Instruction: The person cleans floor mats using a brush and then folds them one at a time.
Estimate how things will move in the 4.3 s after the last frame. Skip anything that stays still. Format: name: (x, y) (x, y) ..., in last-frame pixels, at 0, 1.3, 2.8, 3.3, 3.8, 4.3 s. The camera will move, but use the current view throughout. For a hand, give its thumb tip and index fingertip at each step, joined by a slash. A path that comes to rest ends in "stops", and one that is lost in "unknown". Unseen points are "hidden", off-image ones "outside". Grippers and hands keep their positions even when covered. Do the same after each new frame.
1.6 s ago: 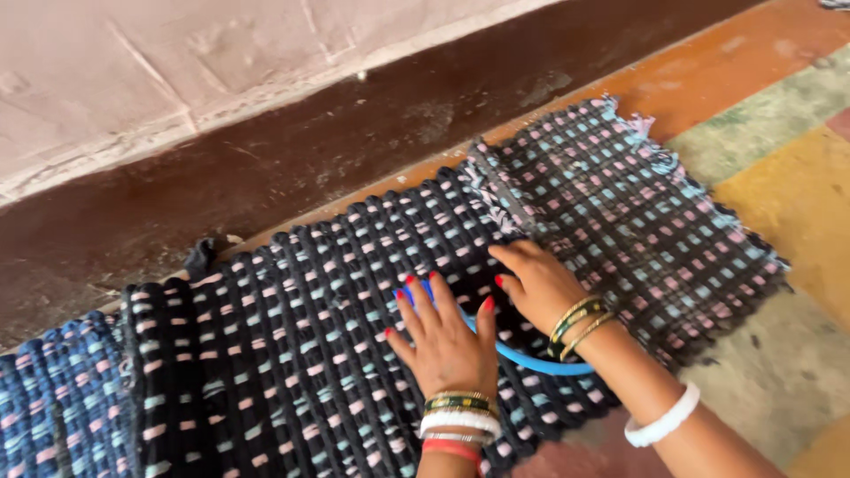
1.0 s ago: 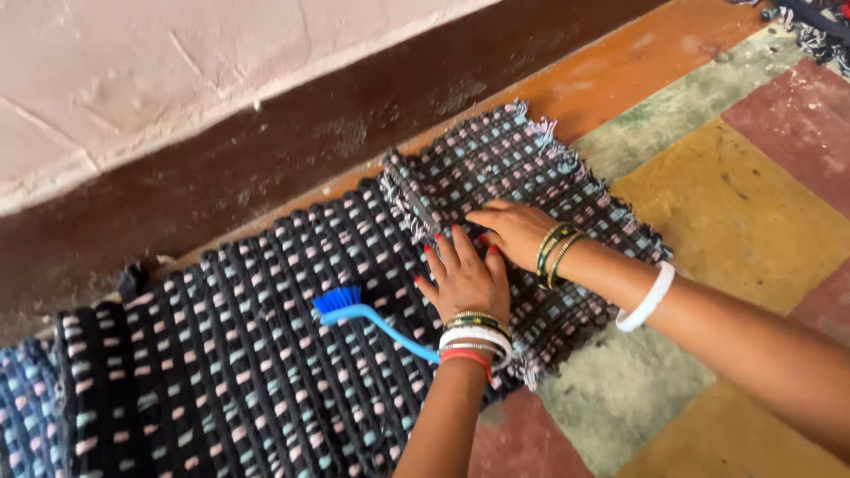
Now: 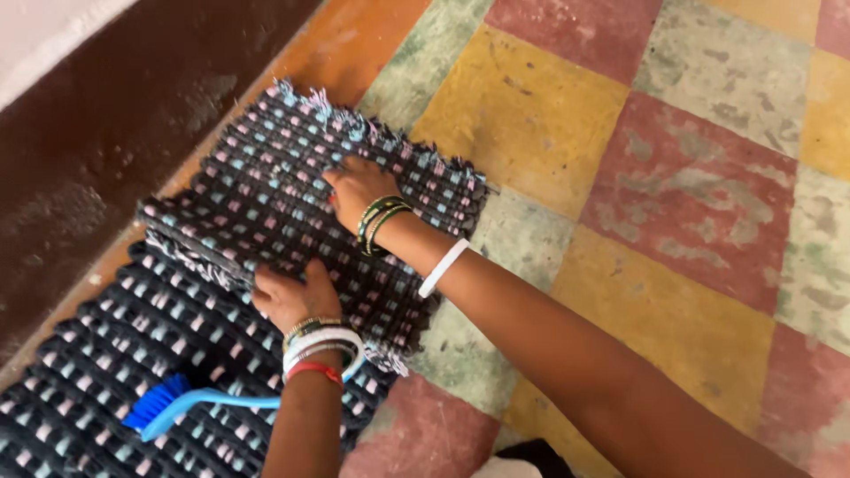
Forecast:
folded dark gray woven mat: (319, 223) (342, 198) (373, 141) stops
black woven mat: (166, 378) (166, 378) (166, 378) (166, 378) (166, 378) (180, 421)
left hand: (314, 265)/(259, 266) (337, 238)/(276, 240) (296, 234)/(249, 206) (124, 349)/(37, 339) (58, 463)/outside (45, 459)/outside
right hand: (334, 197)/(327, 175) (406, 137)/(399, 102) (290, 214)/(294, 169) (132, 323)/(121, 267) (44, 436)/(27, 378) (47, 414)/(65, 364)

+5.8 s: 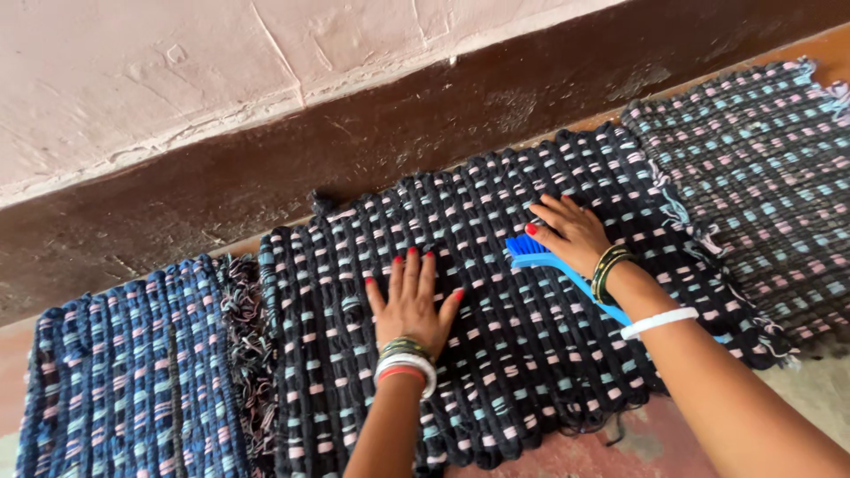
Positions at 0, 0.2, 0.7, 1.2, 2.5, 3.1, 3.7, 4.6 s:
folded blue woven mat: (139, 378) (139, 378) (139, 378) (139, 378) outside outside outside (496, 369)
left hand: (457, 290)/(422, 253) (433, 298)/(399, 262) (350, 333)/(311, 300) (232, 378)/(194, 354) (66, 449)/(12, 444) (111, 458)/(66, 477) (124, 426)/(97, 441) (369, 283)/(335, 285)
right hand: (532, 232)/(533, 205) (519, 249)/(532, 209) (360, 300)/(373, 251) (245, 362)/(237, 329) (198, 395)/(233, 339) (209, 412)/(246, 379) (239, 386)/(261, 370) (545, 227)/(538, 211)

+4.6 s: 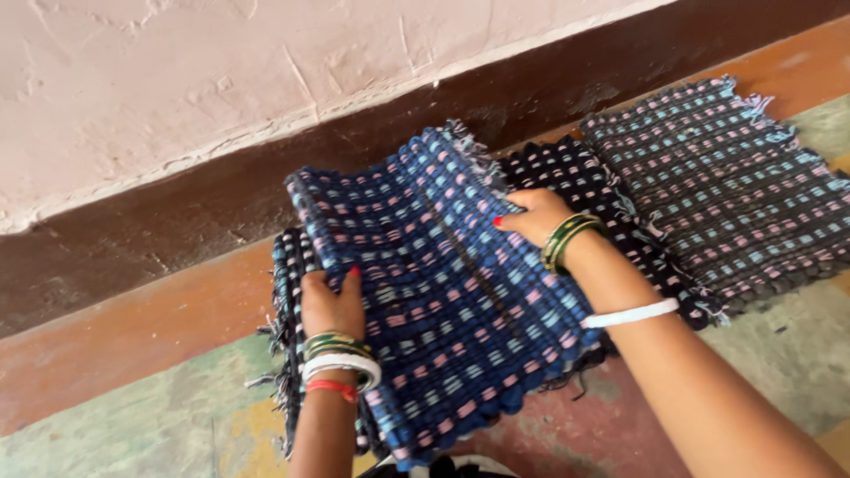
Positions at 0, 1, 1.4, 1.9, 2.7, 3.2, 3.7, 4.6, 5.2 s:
black woven mat: (558, 179) (558, 179) (558, 179) (558, 179) (558, 179) (558, 179) (558, 179) (558, 179) (495, 242)
folded blue woven mat: (438, 292) (734, 205) (757, 201) (754, 188) (744, 187) (742, 191) (725, 193) (759, 189) (759, 189)
blue long-handled brush: (547, 277) (547, 277) (547, 277) (547, 277) (547, 277) (547, 277) (547, 277) (547, 277) (569, 272)
left hand: (355, 273)/(326, 276) (691, 176)/(658, 173) (720, 173)/(685, 168) (685, 207)/(654, 209) (717, 209)/(679, 178) (674, 182)/(627, 177) (644, 183)/(615, 164) (577, 206)/(550, 176) (429, 272)/(403, 247)
right hand: (497, 224)/(494, 213) (847, 157)/outside outside (827, 163)/outside (725, 180)/(750, 153) (712, 184)/(732, 159) (707, 190)/(728, 161) (631, 194)/(653, 170) (546, 272)/(542, 237)

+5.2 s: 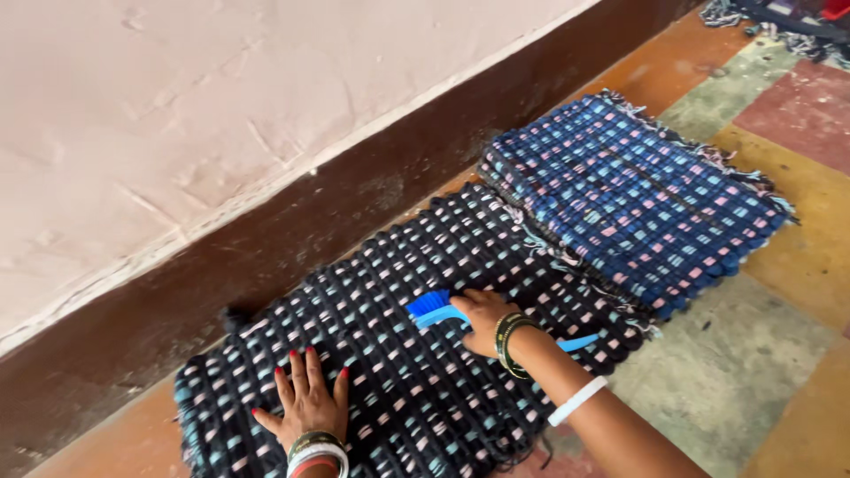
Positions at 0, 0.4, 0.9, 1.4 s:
black woven mat: (398, 343) (366, 370) (356, 384) (356, 384)
blue long-handled brush: (491, 329) (449, 358) (432, 372) (391, 378)
left hand: (343, 374)/(307, 351) (306, 416)/(266, 394) (293, 429)/(252, 408) (362, 358)/(321, 340)
right hand: (467, 341)/(455, 299) (452, 352)/(422, 320) (434, 360)/(424, 333) (395, 353)/(383, 321)

